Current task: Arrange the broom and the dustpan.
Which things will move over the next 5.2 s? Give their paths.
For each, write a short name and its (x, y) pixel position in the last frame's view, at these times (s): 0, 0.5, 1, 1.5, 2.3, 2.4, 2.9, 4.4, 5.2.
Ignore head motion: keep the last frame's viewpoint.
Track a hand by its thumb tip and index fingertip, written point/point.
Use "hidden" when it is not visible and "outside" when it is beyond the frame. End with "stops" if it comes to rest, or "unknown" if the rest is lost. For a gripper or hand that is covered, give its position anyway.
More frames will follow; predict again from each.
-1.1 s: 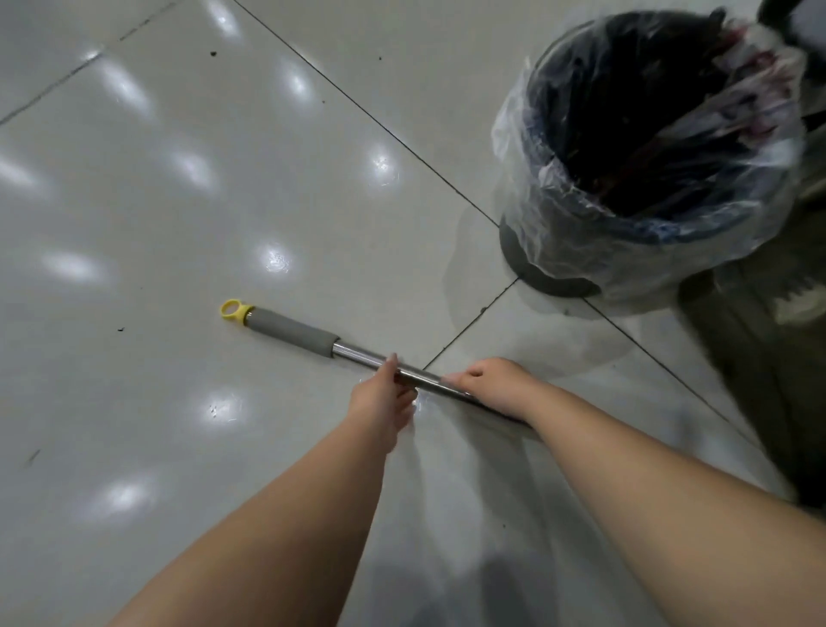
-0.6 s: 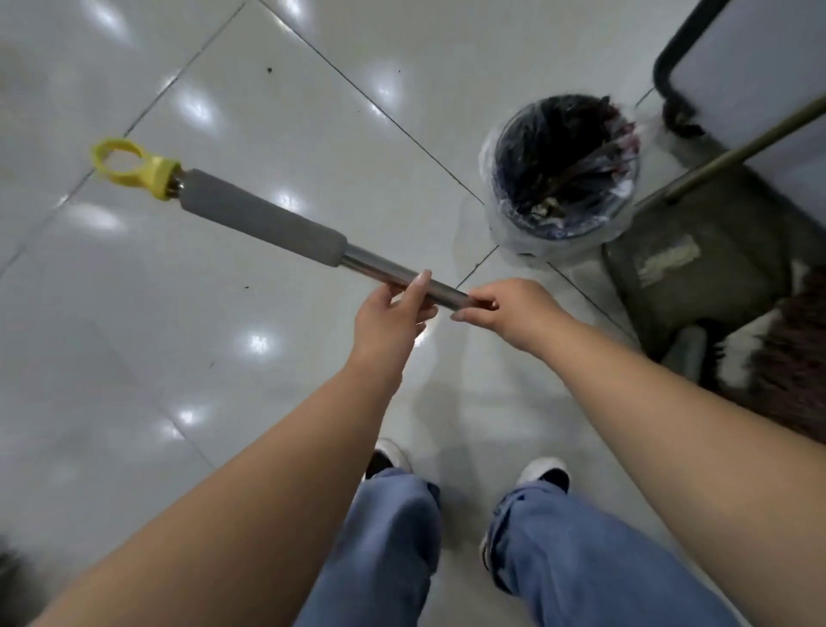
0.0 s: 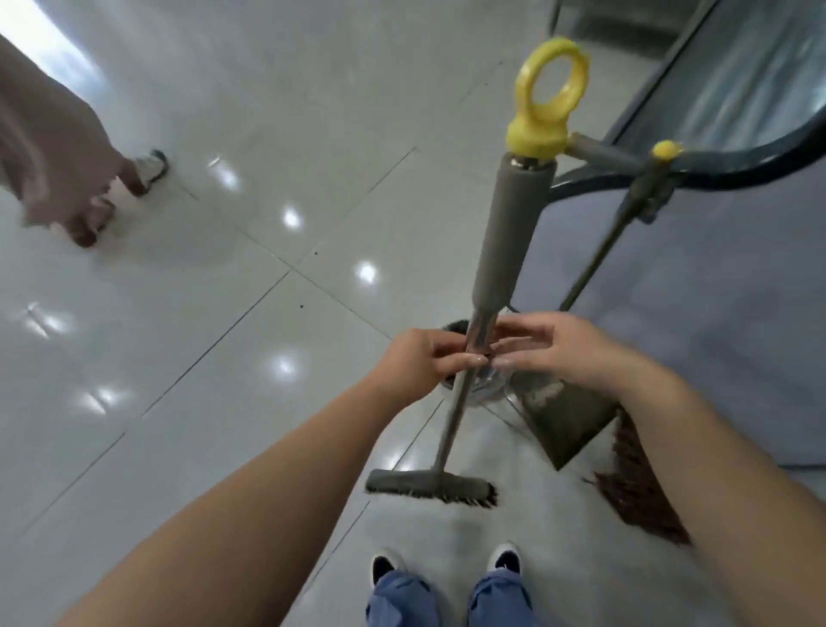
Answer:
gray broom with yellow hanging loop: (470, 359) (598, 289) (517, 222) (475, 179) (525, 193) (534, 203) (595, 222) (793, 286) outside
gray long-handled dustpan: (563, 403) (563, 403) (563, 403) (548, 353) (576, 391) (584, 396) (613, 398) (591, 409) (591, 409)
left hand: (482, 360)/(485, 357) (595, 299)/(594, 278) (530, 205)/(535, 201) (491, 166)/(481, 172) (546, 183)/(541, 187) (554, 191)/(545, 199) (601, 212)/(618, 212) outside/(799, 273) outside
right hand: (487, 371)/(480, 335) (615, 217)/(612, 206) (618, 115)/(576, 165) (659, 133)/(610, 164) (727, 195)/(680, 228) (714, 216)/(689, 254) (805, 257)/outside outside outside

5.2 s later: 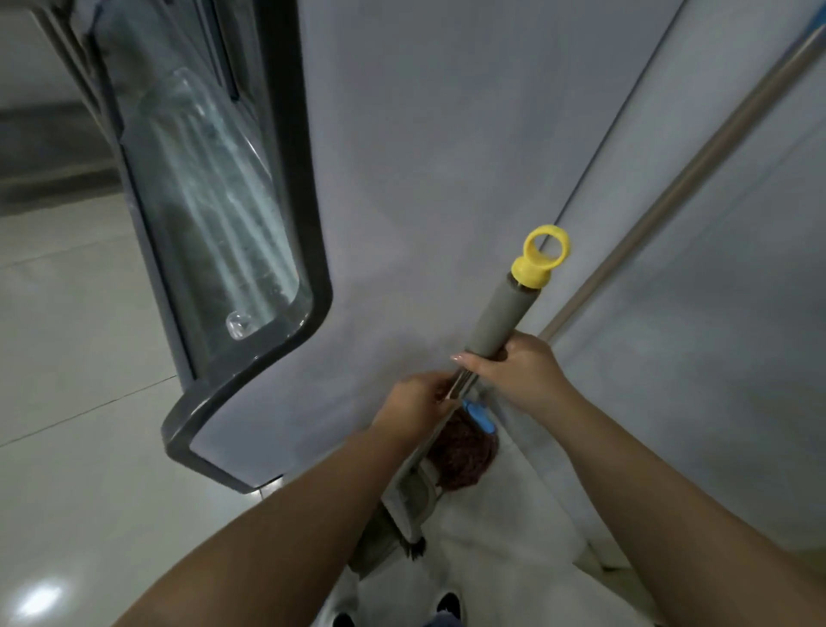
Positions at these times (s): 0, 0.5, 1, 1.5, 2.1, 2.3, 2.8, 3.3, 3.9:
gray broom with yellow hanging loop: (461, 385) (467, 368) (471, 365) (473, 377) (477, 370) (474, 367) (465, 377) (468, 377) (461, 384)
gray long-handled dustpan: (398, 515) (393, 510) (388, 497) (382, 479) (385, 478) (392, 474) (390, 479) (393, 484) (378, 494)
left hand: (457, 396)/(454, 373) (477, 390)/(465, 341) (481, 384)/(482, 339) (478, 395)/(497, 355) (481, 387)/(499, 350) (480, 378)/(494, 345) (469, 405)/(472, 357) (462, 412)/(465, 377) (425, 386)/(423, 369)
right hand: (449, 350)/(468, 348) (470, 334)/(481, 335) (470, 334)/(472, 328) (461, 363)/(522, 317) (457, 358)/(514, 318) (458, 355)/(523, 315) (453, 358)/(460, 350) (462, 359)/(472, 340) (448, 362)/(456, 361)

